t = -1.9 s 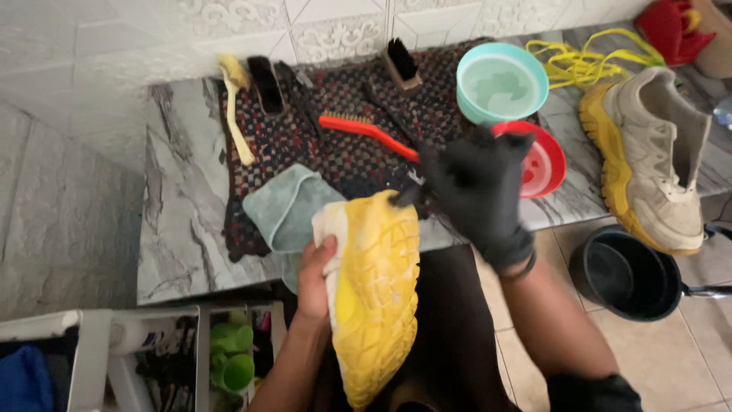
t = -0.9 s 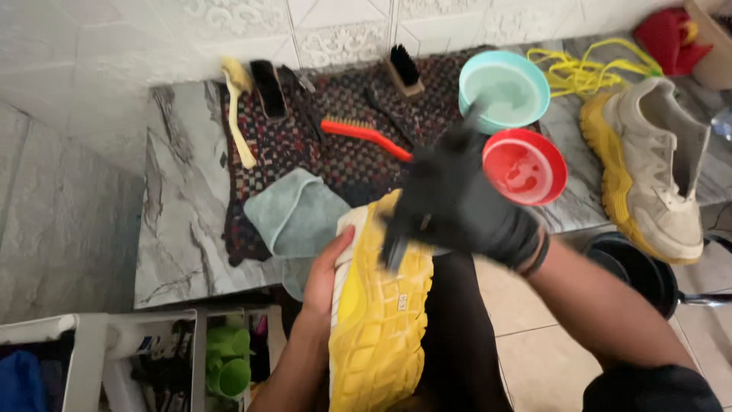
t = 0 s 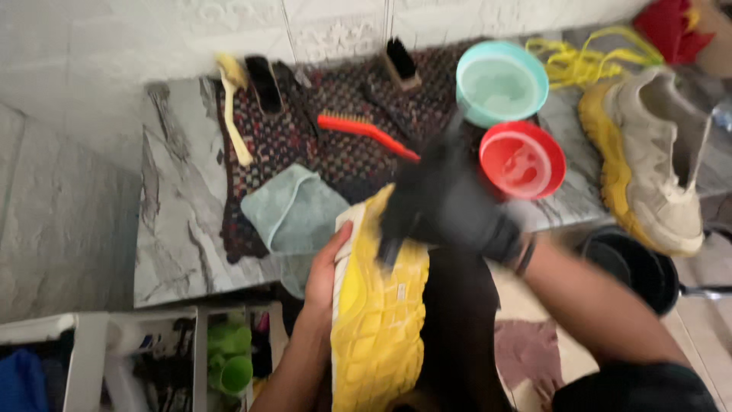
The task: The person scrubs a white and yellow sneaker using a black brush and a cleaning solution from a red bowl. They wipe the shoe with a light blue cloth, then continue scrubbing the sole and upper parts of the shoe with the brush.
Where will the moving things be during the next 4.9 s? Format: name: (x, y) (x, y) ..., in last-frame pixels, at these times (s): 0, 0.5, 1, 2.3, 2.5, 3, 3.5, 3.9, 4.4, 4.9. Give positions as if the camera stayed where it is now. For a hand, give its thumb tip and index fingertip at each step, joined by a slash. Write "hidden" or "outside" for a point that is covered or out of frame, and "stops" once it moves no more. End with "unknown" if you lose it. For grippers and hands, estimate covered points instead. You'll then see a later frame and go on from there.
white sneaker with yellow sole: (379, 303) (378, 298) (378, 301) (381, 307) (380, 303) (366, 282) (377, 310) (387, 354) (380, 377) (380, 363)
slim black scrubbing brush: (426, 183) (457, 155) (431, 192) (498, 110) (526, 90) (574, 166) (559, 207) (480, 297) (478, 342) (474, 332)
left hand: (353, 229)/(385, 230) (352, 235)/(385, 236) (350, 233)/(387, 232) (349, 238)/(381, 235) (351, 236)/(385, 234) (326, 230)/(349, 217) (334, 257)/(370, 241) (355, 319)/(360, 293) (346, 376)/(341, 334) (334, 342)/(336, 311)
right hand: (370, 216)/(400, 223) (383, 227)/(412, 229) (387, 247)/(415, 244) (432, 119)/(469, 142) (472, 103)/(488, 113) (545, 178)/(536, 163) (550, 222)/(538, 213) (479, 299)/(473, 298) (459, 345)/(450, 345) (448, 330)/(447, 328)

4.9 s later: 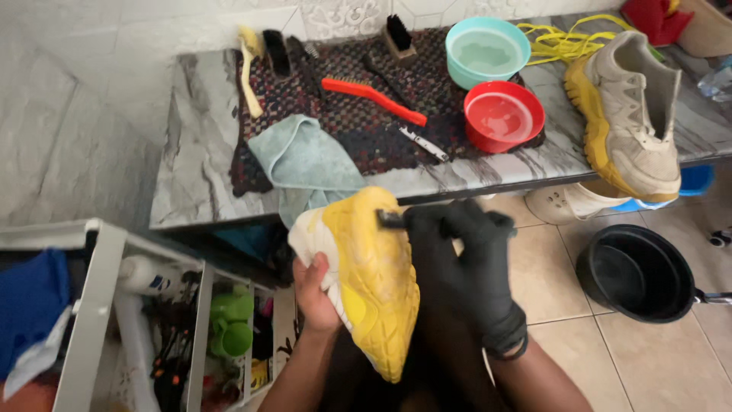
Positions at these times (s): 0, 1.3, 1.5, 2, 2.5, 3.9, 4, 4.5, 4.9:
white sneaker with yellow sole: (363, 278) (353, 260) (356, 262) (350, 257) (353, 259) (332, 189) (329, 189) (334, 192) (336, 186)
slim black scrubbing brush: (443, 225) (452, 151) (413, 168) (441, 143) (430, 150) (462, 224) (465, 223) (534, 240) (592, 152)
left hand: (321, 251)/(326, 230) (310, 216)/(357, 205) (309, 217)/(349, 207) (310, 221)/(343, 205) (317, 224)/(341, 209) (292, 139)/(318, 132) (290, 138)/(318, 133) (295, 146)/(317, 141) (298, 138)/(319, 132)
right hand: (419, 223)/(419, 223) (420, 170)/(415, 171) (397, 183)/(387, 178) (412, 164)/(414, 169) (410, 167)/(398, 167) (449, 232)/(443, 229) (457, 225)/(448, 223) (517, 247)/(526, 263) (608, 178)/(592, 159)

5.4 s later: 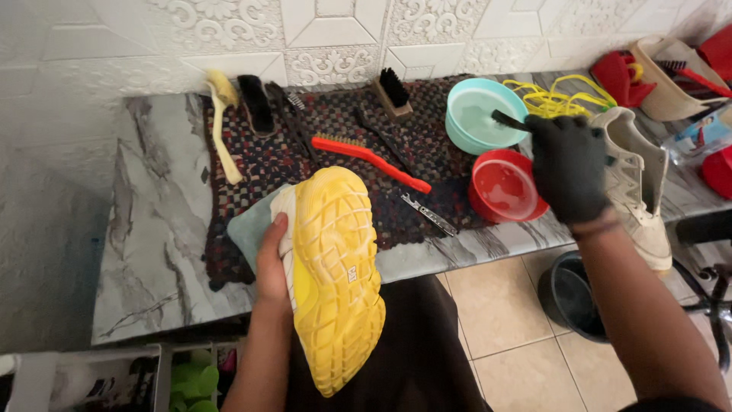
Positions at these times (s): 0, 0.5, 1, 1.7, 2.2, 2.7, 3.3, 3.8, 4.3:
slim black scrubbing brush: (549, 135) (577, 199) (445, 240) (416, 228) (450, 201) (416, 205) (425, 182) (384, 182) (411, 176)
left hand: (285, 222)/(314, 211) (290, 220)/(334, 212) (287, 217)/(305, 211) (287, 208)/(310, 213) (287, 209)/(308, 213) (294, 208)/(311, 212) (293, 213)/(309, 218) (296, 212)/(319, 211) (296, 207)/(316, 211)
right hand: (538, 147)/(525, 135) (560, 207)/(546, 187) (431, 252)/(426, 241) (403, 240)/(397, 225) (413, 214)/(418, 208) (383, 209)/(402, 223) (382, 197)/(406, 214) (355, 204)/(377, 214) (361, 245)/(359, 224)

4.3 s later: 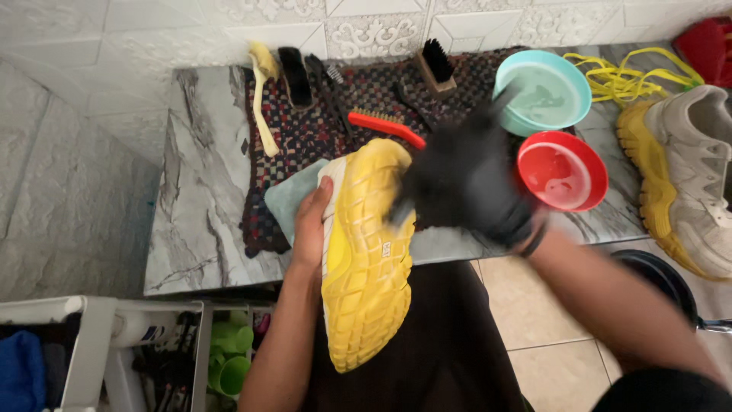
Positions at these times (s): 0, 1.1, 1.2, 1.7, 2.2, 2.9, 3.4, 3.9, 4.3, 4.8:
white sneaker with yellow sole: (365, 253) (367, 259) (368, 259) (372, 258) (374, 259) (371, 261) (376, 269) stops
slim black scrubbing brush: (452, 154) (501, 166) (485, 165) (457, 257) (451, 245) (479, 243) (464, 183) (499, 179) (492, 179) (485, 181)
left hand: (331, 182)/(350, 187) (331, 193)/(345, 194) (332, 194)/(344, 196) (324, 204)/(346, 203) (327, 194)/(341, 208) (318, 203)/(340, 199) (326, 209)/(349, 204) (336, 203)/(351, 206) (340, 204)/(353, 206) (334, 209)/(350, 206)
right hand: (394, 224)/(393, 202) (478, 142)/(487, 169) (463, 152)/(468, 158) (442, 257)/(427, 227) (418, 234)/(415, 214) (454, 251)/(452, 233) (429, 212)/(423, 188) (447, 201)/(448, 183) (458, 201)/(451, 182) (449, 203)/(444, 188)

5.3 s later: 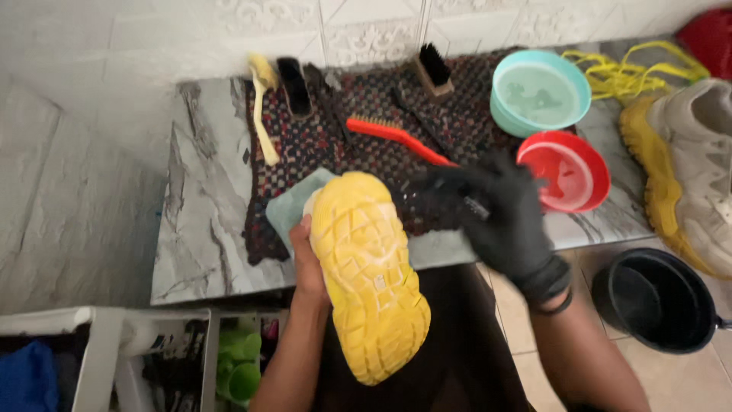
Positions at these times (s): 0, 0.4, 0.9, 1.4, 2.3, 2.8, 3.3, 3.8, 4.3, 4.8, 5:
white sneaker with yellow sole: (367, 276) (370, 275) (375, 273) (376, 269) (416, 274) (426, 281) (425, 290) (425, 288) (429, 289) (419, 292) (415, 293)
slim black scrubbing brush: (475, 183) (472, 192) (615, 140) (632, 126) (563, 162) (560, 176) (525, 192) (526, 160) (524, 156) (493, 186) (476, 216)
left hand: (307, 215)/(343, 204) (313, 215)/(351, 203) (323, 225)/(354, 206) (329, 220)/(352, 208) (423, 242)/(404, 257) (442, 238)/(396, 264) (440, 226)/(427, 250) (431, 218)/(420, 248) (434, 216)/(425, 245) (419, 206)/(419, 228) (417, 206)/(420, 225)
right hand: (441, 197)/(437, 181) (437, 207)/(429, 184) (592, 145)/(576, 120) (605, 139)/(596, 119) (514, 160)/(534, 180) (490, 194)/(524, 215) (462, 248)/(477, 238) (470, 189)/(481, 189) (466, 203)/(478, 208) (467, 187)/(482, 180) (448, 237)/(457, 233)

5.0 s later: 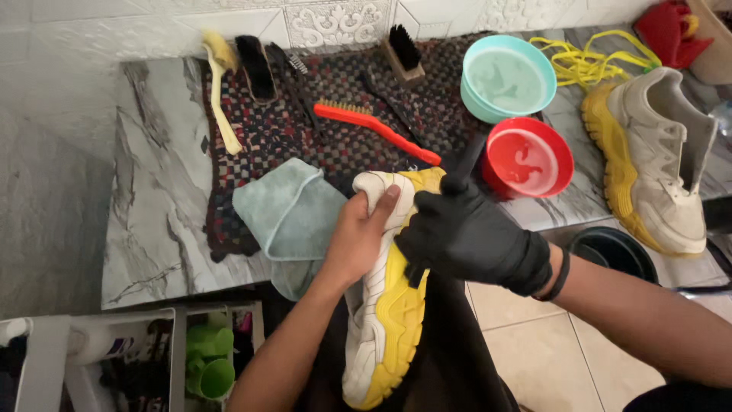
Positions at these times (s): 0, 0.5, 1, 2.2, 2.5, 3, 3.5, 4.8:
white sneaker with yellow sole: (388, 287) (389, 287) (388, 288) (399, 282) (392, 284) (242, 287) (268, 272) (274, 262)
slim black scrubbing brush: (447, 209) (450, 185) (452, 177) (464, 263) (480, 256) (382, 184) stops
light blue cloth: (287, 215) (287, 215) (287, 215) (287, 215) (287, 215) (309, 219) (338, 235) (344, 270)
left hand: (388, 198)/(392, 218) (390, 195)/(389, 222) (392, 198)/(387, 224) (390, 204)/(389, 223) (373, 216)/(374, 219) (205, 284)/(173, 254) (280, 284)/(267, 250) (288, 272)/(261, 243)
right hand: (420, 229)/(429, 225) (396, 264)/(411, 251) (399, 224)/(420, 219) (416, 266)/(440, 280) (478, 205)/(483, 211) (315, 215)/(326, 190) (328, 282)/(333, 251) (357, 294)/(358, 245)

